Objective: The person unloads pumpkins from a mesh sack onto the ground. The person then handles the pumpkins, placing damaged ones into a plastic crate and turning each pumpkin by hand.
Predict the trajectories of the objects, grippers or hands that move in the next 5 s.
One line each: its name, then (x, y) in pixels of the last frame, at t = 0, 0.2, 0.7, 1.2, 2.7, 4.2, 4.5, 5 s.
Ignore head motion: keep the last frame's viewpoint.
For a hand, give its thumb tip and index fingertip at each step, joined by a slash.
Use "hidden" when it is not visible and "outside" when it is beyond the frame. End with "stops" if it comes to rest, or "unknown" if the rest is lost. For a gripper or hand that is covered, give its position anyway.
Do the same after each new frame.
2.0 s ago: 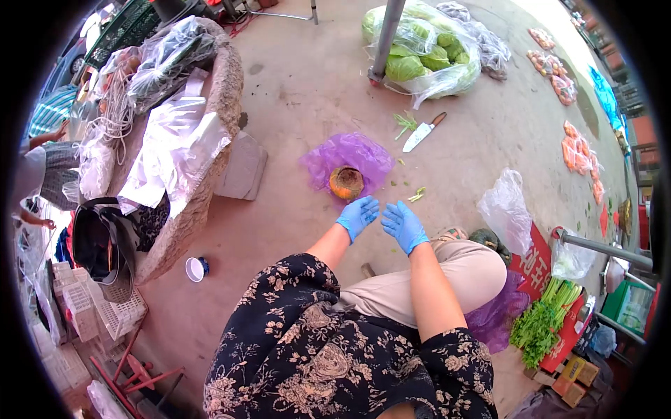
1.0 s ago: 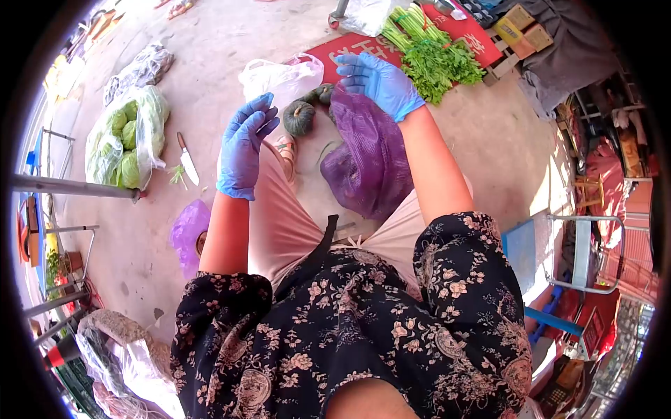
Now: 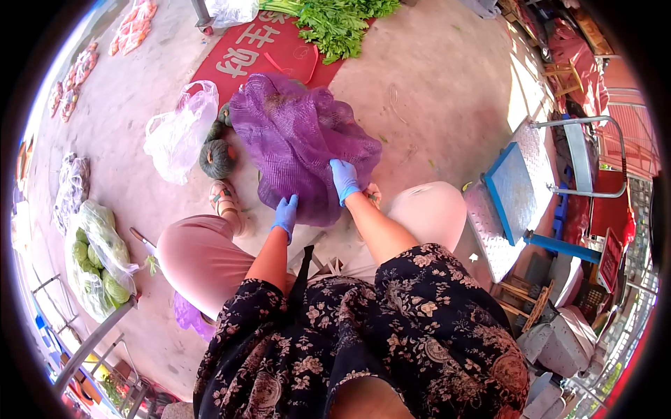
purple mesh sack: (299, 145) (296, 145) (262, 152) (258, 161) (280, 113) (289, 108) (292, 95) (281, 100)
left hand: (297, 193)/(294, 191) (255, 189)/(259, 186) (199, 126)/(210, 118) (197, 148)/(200, 141) (251, 105)/(248, 101) (232, 113)/(242, 111) (237, 105)/(238, 93) (218, 97)/(216, 82)
right hand: (333, 158)/(329, 167) (298, 157)/(293, 168) (290, 103)/(275, 102) (285, 90)/(269, 96) (296, 94)/(305, 98) (301, 70)/(298, 71) (309, 52)/(309, 50) (271, 157)/(271, 136)

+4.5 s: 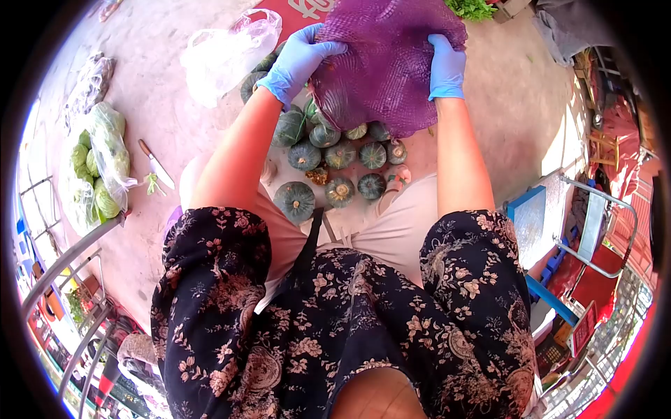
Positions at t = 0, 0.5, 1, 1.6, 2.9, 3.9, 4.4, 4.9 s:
purple mesh sack: (386, 61) (368, 62) (407, 50) (436, 60) (393, 54) (361, 57) (353, 27) (402, 24)
left hand: (345, 46)/(347, 35) (329, 28)/(331, 12) (318, 39)/(320, 29) (363, 92)/(359, 72) (300, 16)/(353, 16) (342, 42)/(344, 30) (313, 27)/(314, 12) (316, 49)/(306, 46)
right hand: (433, 32)/(429, 28) (342, 113)/(345, 91) (472, 35)/(472, 23) (502, 41)/(481, 18) (429, 44)/(419, 35) (384, 79)/(380, 62) (406, 38)/(401, 27) (480, 32)/(479, 24)

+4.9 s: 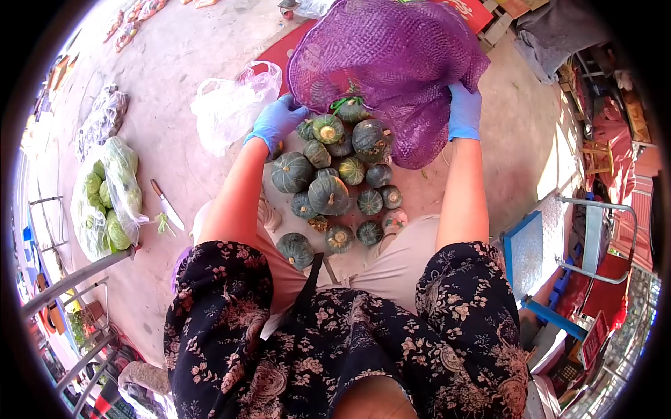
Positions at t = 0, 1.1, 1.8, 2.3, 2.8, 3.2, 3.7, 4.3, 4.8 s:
purple mesh sack: (390, 71) (445, 142) stops
crushed rotten pumpkin chunk: (319, 222) (319, 222) (319, 222) (319, 222) (319, 222) (317, 223) (316, 226) (304, 223) (245, 252)
left hand: (308, 108)/(301, 105) (350, 110)/(346, 108) (332, 111)/(327, 105) (307, 124)/(305, 121) (295, 213)/(299, 215) (313, 224)/(313, 223) (307, 222)/(313, 220) (294, 215)/(308, 215) (228, 243)/(242, 226)
right hand: (449, 75)/(449, 66) (419, 110)/(419, 105) (400, 104)/(401, 100) (339, 170)/(338, 167) (324, 228)/(332, 221) (317, 228)/(326, 218) (317, 223)/(322, 217) (300, 245)/(301, 231) (263, 247)/(257, 233)

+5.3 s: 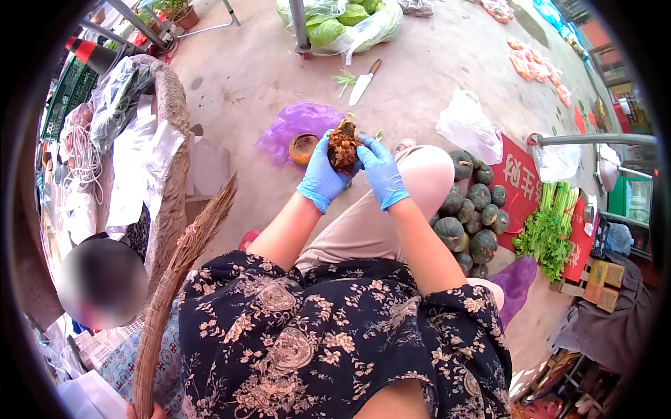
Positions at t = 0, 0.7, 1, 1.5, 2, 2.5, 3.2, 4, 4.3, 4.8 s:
crushed rotten pumpkin chunk: (343, 148) (318, 147) (308, 60) (337, 99) (346, 122) (326, 131) (369, 151) (390, 170) (351, 161) (317, 168)
left hand: (330, 132)/(349, 128) (302, 140)/(321, 131) (264, 57)/(309, 39) (309, 88)/(332, 81) (322, 121)/(327, 101) (286, 128)/(291, 118) (342, 129)/(365, 121) (376, 148)/(397, 142) (335, 142)/(354, 132) (302, 156)/(317, 143)
right hand: (359, 146)/(355, 137) (359, 146)/(353, 150) (368, 151)/(365, 156) (387, 111)/(377, 99) (365, 108)/(340, 98) (352, 117)/(329, 106) (407, 139)/(376, 122) (464, 179)/(446, 159) (431, 155)/(408, 138) (387, 143)/(361, 137)

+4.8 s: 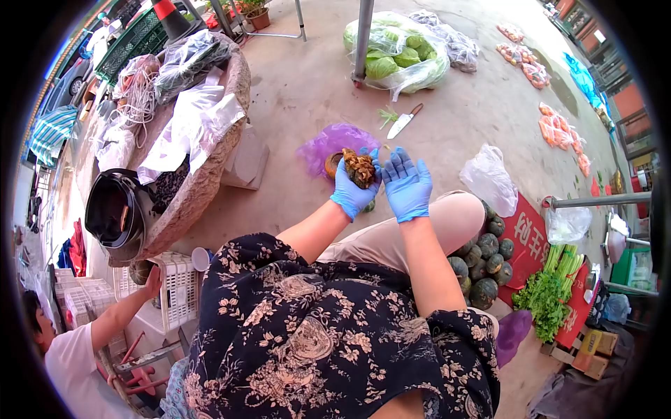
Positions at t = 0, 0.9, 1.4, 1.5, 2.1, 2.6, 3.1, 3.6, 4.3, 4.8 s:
hollow rotten orange pumpkin: (333, 166) (333, 166) (333, 166) (333, 166) (333, 166) (333, 166) (333, 166) (336, 170) (343, 152) (381, 145)
crushed rotten pumpkin chunk: (359, 168) (497, 229) (483, 215) (485, 219) (379, 154) (328, 161) (352, 155) (360, 155) (351, 140) (382, 142)
left hand: (347, 156)/(363, 148) (503, 214)/(515, 224) (491, 205)/(499, 208) (492, 209)/(501, 212) (374, 139)/(388, 140) (319, 150)/(331, 150) (335, 145)/(347, 148) (332, 165)/(324, 167) (339, 160)/(338, 162) (370, 146)/(375, 143)
right hand: (420, 160)/(400, 150) (527, 250)/(524, 237) (515, 304)/(521, 291) (513, 296)/(518, 284) (431, 138)/(419, 128) (358, 148)/(353, 153) (352, 146)/(353, 149) (366, 147)/(361, 147) (350, 140)/(353, 131) (409, 128)/(418, 118)

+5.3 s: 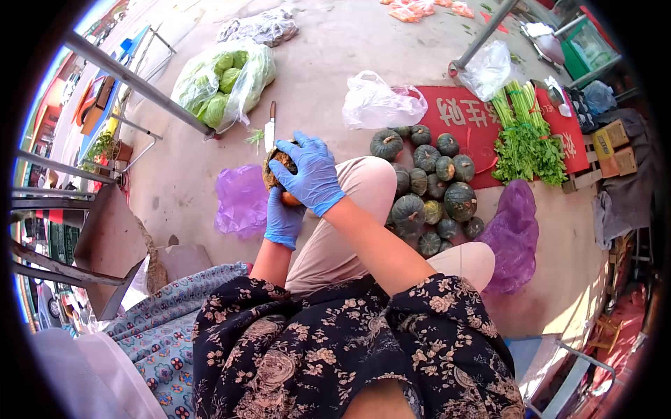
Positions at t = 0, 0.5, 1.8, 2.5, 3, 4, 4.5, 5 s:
hollow rotten orange pumpkin: (285, 175) (434, 164) (455, 169) (464, 168) (578, 208) (598, 227) (550, 274) (532, 346)
crushed rotten pumpkin chunk: (281, 166) hidden (457, 169) (451, 169) (572, 208) (596, 236) (547, 286) (526, 360)
left hand: (276, 181)/(290, 170) (425, 172)/(445, 160) (443, 168)/(444, 164) (434, 165)/(435, 172) (549, 201)/(541, 206) (601, 227)/(578, 217) (542, 282)/(525, 247) (530, 377)/(513, 303)
right hand: (277, 167)/(283, 142) (439, 164)/(481, 138) (487, 170)/(475, 162) (493, 176)/(483, 172) (602, 219)/(593, 214) (609, 232)/(600, 225) (573, 265)/(560, 259) (563, 315)/(549, 312)

